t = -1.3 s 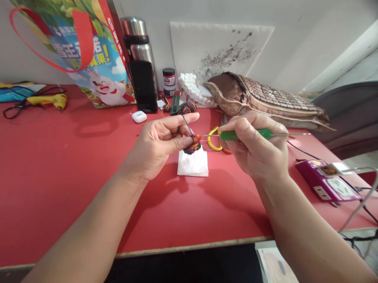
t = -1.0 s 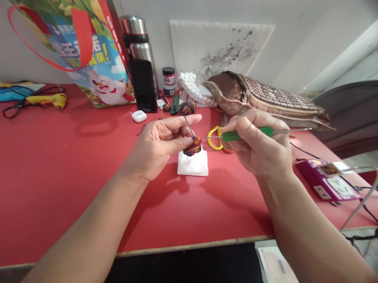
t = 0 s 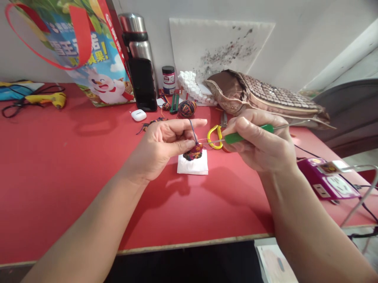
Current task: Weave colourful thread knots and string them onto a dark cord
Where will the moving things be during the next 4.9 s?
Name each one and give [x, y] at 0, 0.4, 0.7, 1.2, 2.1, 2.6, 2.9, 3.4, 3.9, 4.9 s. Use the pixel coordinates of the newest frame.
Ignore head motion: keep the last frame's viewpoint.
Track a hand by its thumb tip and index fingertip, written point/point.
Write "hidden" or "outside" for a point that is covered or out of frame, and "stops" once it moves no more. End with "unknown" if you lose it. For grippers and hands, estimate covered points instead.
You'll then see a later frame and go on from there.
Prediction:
green-handled crochet hook: [248, 134] [243, 130] [231, 129] [227, 129] [240, 129] [243, 130] [226, 131] [233, 127] [228, 136] [223, 136]
colourful knotted thread piece: [194, 151] [198, 147] [198, 135] [198, 134] [197, 139] [198, 142] [198, 135] [197, 132] [203, 142] [195, 135]
left hand: [206, 142]/[209, 124] [209, 136]/[211, 116] [202, 128]/[197, 104] [204, 131]/[196, 105] [203, 135]/[198, 104] [205, 140]/[201, 107] [201, 131]/[195, 100] [202, 129]/[192, 98] [209, 137]/[202, 104] [202, 127]/[193, 99]
right hand: [235, 115]/[237, 139] [236, 110]/[230, 134] [229, 103]/[217, 126] [230, 102]/[212, 126] [236, 108]/[221, 125] [237, 108]/[229, 127] [241, 95]/[210, 124] [237, 102]/[215, 120] [232, 114]/[212, 133] [217, 130]/[207, 133]

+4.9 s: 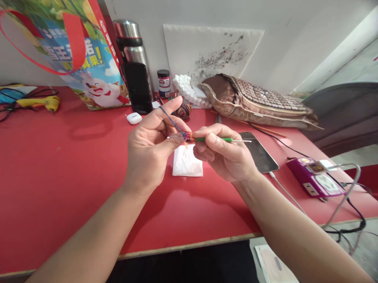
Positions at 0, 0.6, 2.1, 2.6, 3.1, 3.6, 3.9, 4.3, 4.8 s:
green-handled crochet hook: [213, 140] [218, 133] [224, 131] [225, 131] [226, 132] [225, 133] [224, 134] [217, 134] [213, 133]
left hand: [193, 131]/[184, 105] [197, 133]/[187, 103] [191, 132]/[183, 104] [192, 130]/[179, 100] [192, 130]/[177, 97] [192, 132]/[179, 98] [198, 135]/[182, 92] [198, 134]/[160, 84] [190, 129]/[173, 91]
right hand: [206, 134]/[199, 137] [212, 122]/[201, 125] [218, 116]/[207, 124] [218, 118]/[208, 126] [215, 118]/[209, 128] [212, 119]/[209, 131] [212, 122]/[207, 133] [211, 119]/[198, 128] [209, 119]/[198, 127]

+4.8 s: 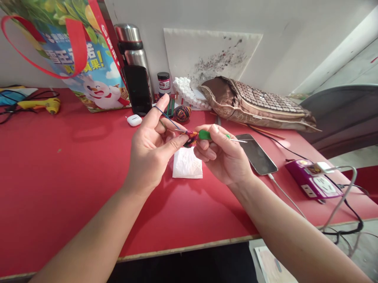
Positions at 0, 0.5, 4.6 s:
green-handled crochet hook: [213, 137] [212, 138] [189, 143]
colourful knotted thread piece: [191, 139] [190, 142] [174, 146]
left hand: [190, 133]/[173, 95] [189, 136]/[179, 100] [175, 139]/[164, 121]

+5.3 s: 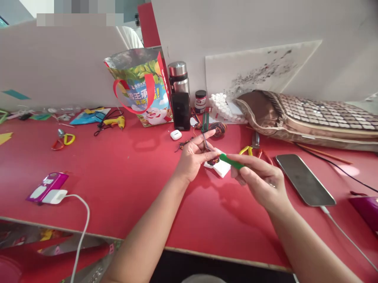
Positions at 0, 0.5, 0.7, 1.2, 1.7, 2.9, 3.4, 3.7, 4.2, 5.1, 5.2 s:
green-handled crochet hook: [232, 163] [239, 167] [241, 164] [242, 166] [240, 163] [231, 152] [229, 153] [228, 155] [230, 156] [227, 160] [230, 157]
colourful knotted thread piece: [213, 159] [220, 165] [222, 162] [222, 164] [222, 162] [213, 154] stops
left hand: [222, 152]/[217, 132] [226, 157]/[217, 137] [225, 156]/[218, 136] [225, 155]/[216, 135] [228, 156]/[217, 134] [216, 150]/[205, 135] [217, 150]/[199, 132] [218, 150]/[195, 133] [221, 152]/[196, 132] [219, 151]/[201, 136] [217, 152]/[203, 133]
right hand: [237, 167]/[230, 156] [234, 161]/[227, 156] [237, 160]/[231, 158] [240, 164]/[232, 158] [240, 157]/[230, 155] [230, 145]/[222, 148] [228, 147]/[221, 149] [224, 150]/[219, 151] [224, 150]/[217, 151] [221, 158]/[214, 147] [228, 152]/[216, 146]

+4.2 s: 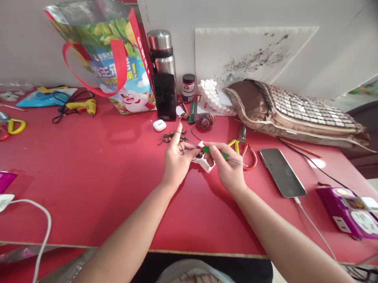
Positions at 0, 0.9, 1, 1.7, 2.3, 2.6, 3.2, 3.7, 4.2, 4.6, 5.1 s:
green-handled crochet hook: [216, 153] [213, 158] [216, 154] [223, 152] [227, 151] [229, 150] [234, 151] [237, 153] [229, 153] [217, 150] [218, 151]
colourful knotted thread piece: [200, 153] [199, 152] [199, 152] [201, 153] [200, 154] [199, 154] [200, 157] [200, 165] [204, 161] [200, 151] [203, 149]
left hand: [207, 149]/[181, 125] [205, 148]/[187, 128] [203, 149]/[188, 126] [204, 150]/[186, 123] [203, 150]/[186, 122] [204, 151]/[187, 122] [203, 154]/[193, 122] [205, 160]/[204, 127] [209, 155]/[203, 124] [203, 148]/[194, 123] [208, 149]/[196, 127]
right hand: [210, 147]/[203, 147] [207, 156]/[200, 143] [214, 150]/[202, 142] [222, 148]/[211, 143] [226, 146]/[215, 144] [228, 146]/[217, 147] [233, 146]/[221, 147] [234, 147]/[223, 152] [228, 143]/[217, 150] [217, 140]/[208, 142] [217, 138]/[208, 143]

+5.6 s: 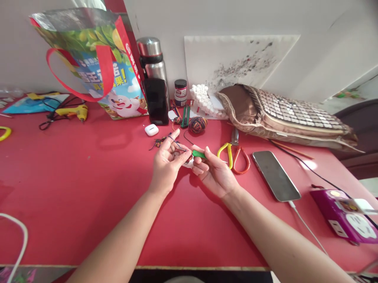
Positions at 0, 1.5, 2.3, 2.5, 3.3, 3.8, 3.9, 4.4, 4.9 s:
green-handled crochet hook: [202, 156] [206, 154] [204, 156] [207, 155] [206, 157] [204, 156] [204, 156] [205, 163] [207, 161]
left hand: [192, 149]/[182, 131] [197, 156]/[183, 132] [194, 159]/[182, 132] [191, 154]/[186, 133] [195, 157]/[187, 129] [193, 155]/[185, 130] [193, 156]/[183, 129] [196, 154]/[178, 129] [193, 154]/[185, 132]
right hand: [202, 145]/[193, 148] [206, 146]/[197, 146] [204, 148]/[195, 148] [207, 146]/[199, 146] [207, 145]/[198, 149] [205, 144]/[196, 149] [206, 145]/[197, 150] [200, 156]/[194, 152] [206, 154]/[196, 149]

